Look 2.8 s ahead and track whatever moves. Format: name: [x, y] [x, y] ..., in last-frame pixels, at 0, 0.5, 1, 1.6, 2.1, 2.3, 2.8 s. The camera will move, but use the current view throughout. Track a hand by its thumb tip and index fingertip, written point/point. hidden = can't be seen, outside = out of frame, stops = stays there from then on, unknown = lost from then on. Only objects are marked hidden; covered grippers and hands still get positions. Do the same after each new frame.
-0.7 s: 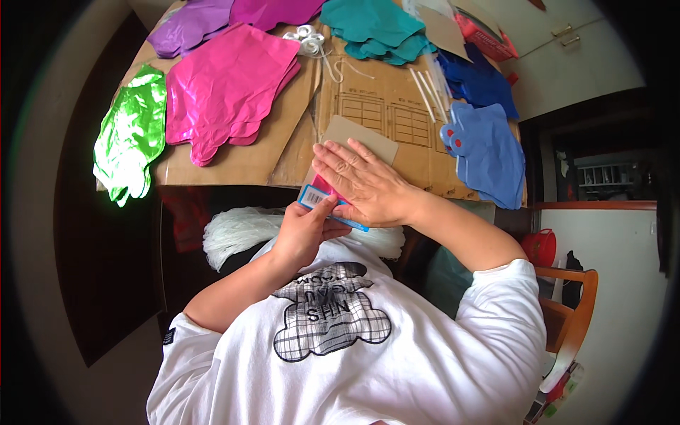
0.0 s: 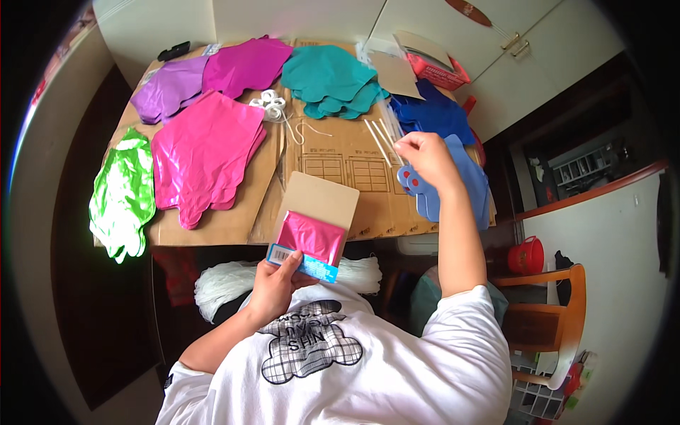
cardboard card with folded pink foil balloon and blue label: [313, 224] [302, 210] [305, 207] [298, 200] [299, 197] [281, 200] [261, 227]
clear plastic bag: hidden hidden hidden hidden [373, 55] [365, 42] [326, 183]
left hand: [296, 249]/[309, 256] [285, 239]/[297, 246] [287, 238]/[299, 243] [281, 229]/[292, 234] [279, 226]/[291, 231] [264, 230]/[276, 236] [250, 259]/[261, 262]
right hand: [398, 147]/[400, 148] [382, 148]/[389, 150] [391, 134]/[398, 136] [357, 69]/[363, 65] [382, 51]/[384, 51] [362, 43]/[363, 42] [321, 238]/[325, 221]

